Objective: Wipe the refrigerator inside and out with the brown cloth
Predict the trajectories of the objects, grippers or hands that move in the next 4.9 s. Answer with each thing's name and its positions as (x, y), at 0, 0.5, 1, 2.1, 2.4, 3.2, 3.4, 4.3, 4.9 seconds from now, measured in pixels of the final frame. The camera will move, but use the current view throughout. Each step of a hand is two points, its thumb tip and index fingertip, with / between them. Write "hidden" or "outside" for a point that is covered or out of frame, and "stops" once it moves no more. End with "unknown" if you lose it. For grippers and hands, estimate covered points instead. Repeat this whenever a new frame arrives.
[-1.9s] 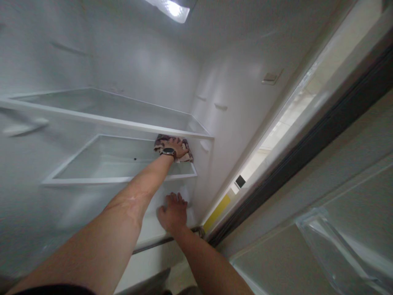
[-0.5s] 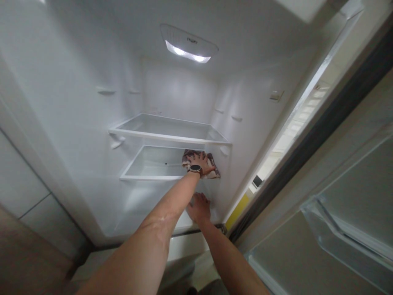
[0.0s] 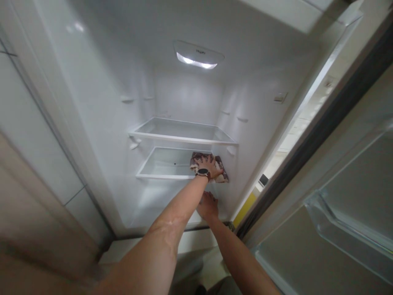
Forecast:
brown patterned cloth: (209, 166) (194, 167) (162, 164) (164, 153) (163, 153) (164, 153) (165, 153) (187, 168) (187, 161)
left hand: (224, 169)/(215, 158) (209, 168)/(202, 158) (176, 164)/(170, 156) (177, 152)/(172, 146) (177, 152)/(173, 146) (177, 151)/(173, 147) (178, 153)/(173, 148) (200, 167)/(196, 161) (200, 162)/(196, 154)

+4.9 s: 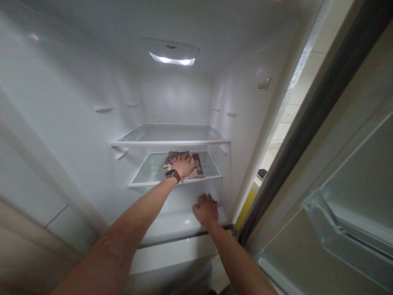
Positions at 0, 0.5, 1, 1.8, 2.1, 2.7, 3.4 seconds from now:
brown patterned cloth: (184, 165) (196, 158) (194, 169) (158, 166) (163, 170) (178, 169) (182, 168)
left hand: (196, 164)/(192, 156) (209, 156)/(203, 150) (207, 170)/(204, 161) (172, 166)/(166, 159) (179, 170)/(173, 160) (191, 170)/(184, 161) (159, 215)/(160, 202)

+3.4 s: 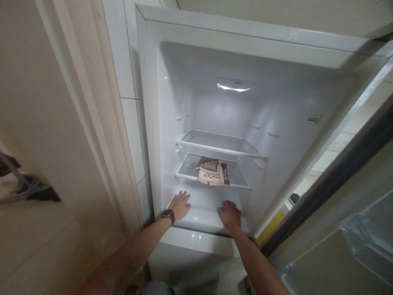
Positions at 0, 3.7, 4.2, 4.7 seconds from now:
brown patterned cloth: (212, 171) hidden hidden (242, 144)

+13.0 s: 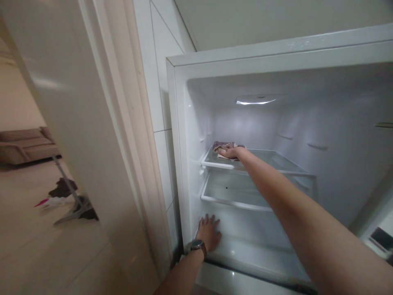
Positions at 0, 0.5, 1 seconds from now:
brown patterned cloth: (227, 150) (220, 151) (218, 154)
right hand: (221, 151)/(225, 147) (206, 150)/(213, 146) (205, 154)/(208, 150)

